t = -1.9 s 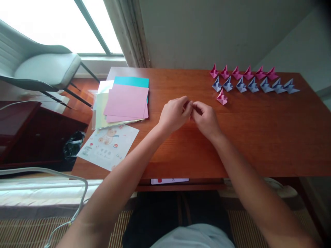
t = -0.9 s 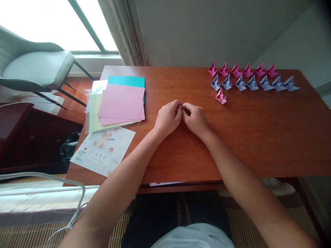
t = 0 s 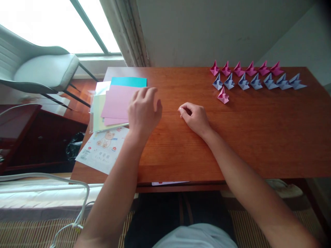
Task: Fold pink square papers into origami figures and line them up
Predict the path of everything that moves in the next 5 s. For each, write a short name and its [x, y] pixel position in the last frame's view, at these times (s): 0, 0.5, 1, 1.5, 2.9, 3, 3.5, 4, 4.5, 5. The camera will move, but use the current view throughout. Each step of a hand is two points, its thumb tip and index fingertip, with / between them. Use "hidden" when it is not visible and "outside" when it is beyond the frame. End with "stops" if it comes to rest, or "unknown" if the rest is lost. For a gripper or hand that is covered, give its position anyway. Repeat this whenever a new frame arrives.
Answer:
pink square paper sheet: [122, 102] [125, 102] [125, 101] [123, 99] [104, 84] [118, 97] [120, 100] [181, 136] [183, 139] [185, 148]
left hand: [159, 101]/[160, 92] [140, 114]/[135, 104] [146, 117]/[137, 104] [132, 110]/[133, 105] [110, 108]/[110, 101] [119, 114]/[119, 109] [125, 121]/[128, 112] [174, 159]/[185, 154] [172, 157]/[182, 151] [168, 153]/[174, 141]
right hand: [179, 109]/[179, 114] [179, 109]/[179, 114] [179, 110]/[179, 115] [179, 110]/[179, 115] [200, 125]/[195, 118] [200, 126]/[194, 119] [200, 126]/[193, 121] [205, 151]/[199, 136] [206, 153]/[200, 148] [203, 145]/[198, 142]

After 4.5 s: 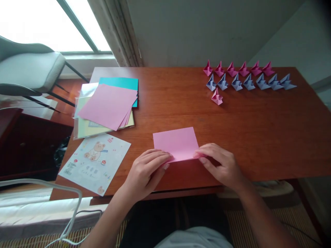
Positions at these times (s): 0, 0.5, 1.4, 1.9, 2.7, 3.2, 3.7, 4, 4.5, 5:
pink square paper sheet: [176, 146] [179, 155] [179, 155] [179, 156] [182, 151] stops
left hand: [165, 165]/[175, 159] [161, 161]/[167, 149] [193, 186]/[191, 164] [191, 183]/[190, 164] [167, 148]/[158, 124] [168, 145]/[163, 146] [168, 144]/[164, 145] [168, 144]/[164, 145] [166, 144]/[162, 145] [165, 144]/[161, 144]
right hand: [201, 159]/[195, 154] [198, 151]/[192, 147] [198, 152]/[196, 140] [198, 150]/[197, 150] [206, 147]/[207, 149] [207, 140]/[208, 140] [205, 139]/[206, 139] [205, 139]/[206, 138] [204, 139]/[204, 139] [203, 140]/[204, 139]

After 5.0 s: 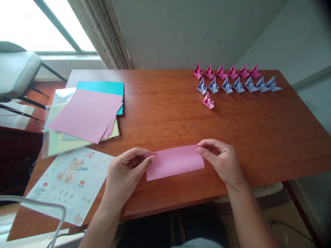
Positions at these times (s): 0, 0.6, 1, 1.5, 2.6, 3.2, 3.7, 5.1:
pink square paper sheet: [175, 163] [175, 162] [175, 162] [174, 159] [174, 158] [171, 156] stops
left hand: [155, 157]/[151, 157] [155, 158]/[151, 157] [155, 157]/[151, 157] [152, 155]/[151, 157] [157, 155]/[165, 155] [163, 170]/[170, 165] [180, 207]/[174, 166] [171, 199]/[170, 170]
right hand: [196, 149]/[198, 148] [197, 150]/[198, 148] [196, 149]/[198, 148] [195, 148]/[195, 150] [186, 149]/[181, 156] [186, 162]/[176, 161] [187, 182]/[176, 164] [192, 184]/[180, 164]

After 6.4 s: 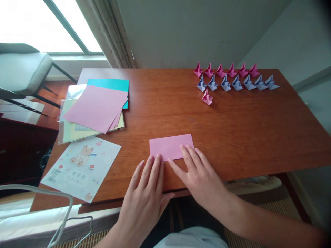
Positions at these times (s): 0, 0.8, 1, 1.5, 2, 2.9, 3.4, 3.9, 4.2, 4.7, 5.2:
pink square paper sheet: [171, 147] [171, 147] [171, 147] [171, 147] [172, 147] [171, 160] [174, 166] [175, 160] [186, 160] [186, 167] [188, 173]
left hand: [175, 191]/[163, 162] [179, 188]/[170, 162] [184, 188]/[175, 160] [180, 191]/[169, 161] [161, 173]/[161, 157] [168, 168]/[175, 160] [165, 168]/[176, 160] [163, 168]/[171, 161] [173, 165]/[173, 171] [172, 169]/[178, 161] [182, 162]/[180, 166]
right hand: [180, 176]/[170, 159] [186, 173]/[179, 157] [202, 171]/[192, 156] [204, 170]/[193, 156] [192, 160]/[189, 149] [182, 191]/[177, 179] [188, 187]/[182, 188] [194, 174]/[188, 176] [198, 156]/[193, 155] [186, 155]/[183, 153] [185, 157]/[186, 159]

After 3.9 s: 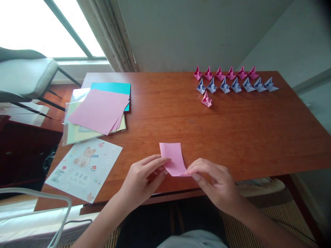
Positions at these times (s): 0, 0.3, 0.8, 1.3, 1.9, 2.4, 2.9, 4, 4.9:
pink square paper sheet: [174, 161] [185, 162] [185, 168] [187, 174] [188, 175] [188, 176] [185, 178] [187, 171] [186, 168]
left hand: [164, 169]/[170, 162] [173, 166]/[173, 172] [172, 170]/[178, 162] [182, 163]/[180, 167] [181, 163]/[181, 168] [181, 163]/[181, 169] [180, 164]/[180, 170] [178, 159]/[176, 162] [173, 156]/[174, 163]
right hand: [194, 175]/[188, 176] [197, 157]/[193, 156] [185, 156]/[183, 154] [185, 158]/[186, 161] [185, 159]/[186, 162] [184, 160]/[187, 163] [184, 162]/[186, 166] [196, 163]/[195, 164] [195, 154]/[195, 160]

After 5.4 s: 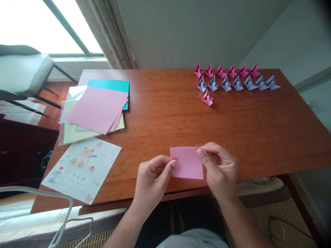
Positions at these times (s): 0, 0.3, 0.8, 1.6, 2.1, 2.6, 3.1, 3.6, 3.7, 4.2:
pink square paper sheet: [187, 163] [189, 160] [188, 158] [184, 167] [186, 174] [189, 174] [180, 168] stops
left hand: [177, 162]/[175, 170] [178, 162]/[177, 174] [178, 167]/[178, 175] [173, 159]/[170, 163] [174, 162]/[172, 156] [165, 159]/[175, 174] [167, 162]/[172, 159] [167, 171]/[174, 162] [166, 170]/[173, 160] [165, 168]/[173, 157]
right hand: [199, 150]/[199, 156] [203, 148]/[203, 153] [201, 148]/[202, 150] [197, 153]/[192, 163] [198, 155]/[187, 161] [194, 153]/[190, 158] [192, 151]/[190, 151] [192, 152]/[193, 156] [192, 152]/[193, 156] [194, 156]/[189, 155]

